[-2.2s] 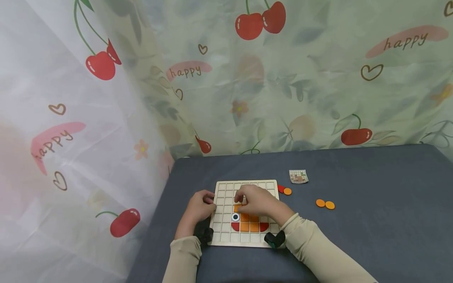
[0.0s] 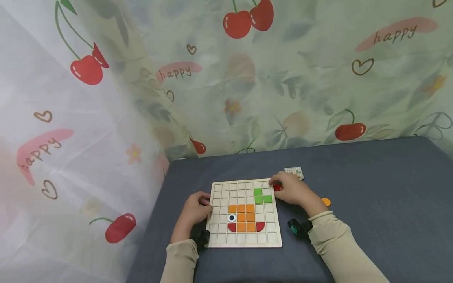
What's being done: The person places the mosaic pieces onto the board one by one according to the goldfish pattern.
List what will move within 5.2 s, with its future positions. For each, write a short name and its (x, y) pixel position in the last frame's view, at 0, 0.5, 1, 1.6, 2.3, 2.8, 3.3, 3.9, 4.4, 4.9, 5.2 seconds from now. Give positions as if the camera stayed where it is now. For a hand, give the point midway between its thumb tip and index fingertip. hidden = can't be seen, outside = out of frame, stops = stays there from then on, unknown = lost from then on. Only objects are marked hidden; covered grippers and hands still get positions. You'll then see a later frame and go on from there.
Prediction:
red quarter-circle mosaic piece: (277, 188) (277, 187) (278, 188) (277, 190) (269, 189) (239, 197) (232, 201) stops
right hand: (270, 186) (272, 185) (273, 186) (273, 188) (266, 188) (238, 196) (231, 198) (232, 198) (249, 191) (296, 193) (314, 199)

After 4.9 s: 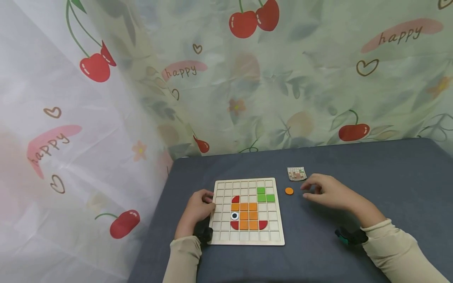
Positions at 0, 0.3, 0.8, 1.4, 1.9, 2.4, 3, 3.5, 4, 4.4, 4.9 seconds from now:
orange round mosaic piece: (329, 201) (329, 201) (328, 201) (312, 193) (252, 208) (229, 220) (225, 225) stops
right hand: (299, 192) (317, 198) (319, 201) (305, 194) (249, 208) (227, 219) (223, 224) (224, 223) (262, 199) (306, 196) (311, 200)

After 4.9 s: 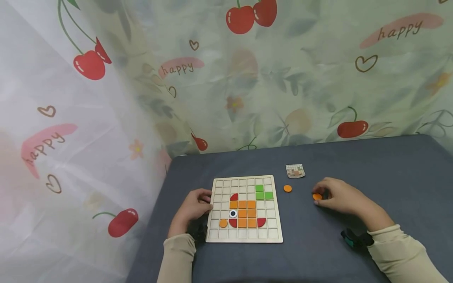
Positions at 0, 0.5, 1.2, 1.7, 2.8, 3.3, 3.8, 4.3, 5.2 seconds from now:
orange round mosaic piece: (317, 197) (317, 197) (298, 194) (245, 206) (218, 214) stops
right hand: (309, 197) (311, 197) (293, 194) (243, 205) (217, 212) (215, 211) (221, 206) (262, 188) (285, 188)

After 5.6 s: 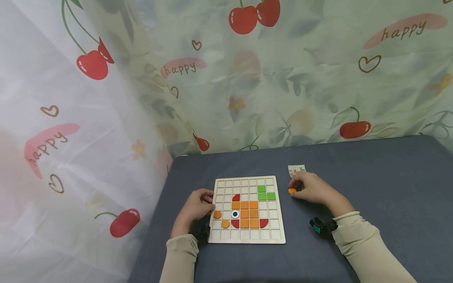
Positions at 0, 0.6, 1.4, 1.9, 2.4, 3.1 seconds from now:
orange round mosaic piece: (292, 191) (287, 186) (228, 194) (221, 197) stops
right hand: (287, 190) (283, 186) (226, 193) (219, 196) (221, 197) (228, 196)

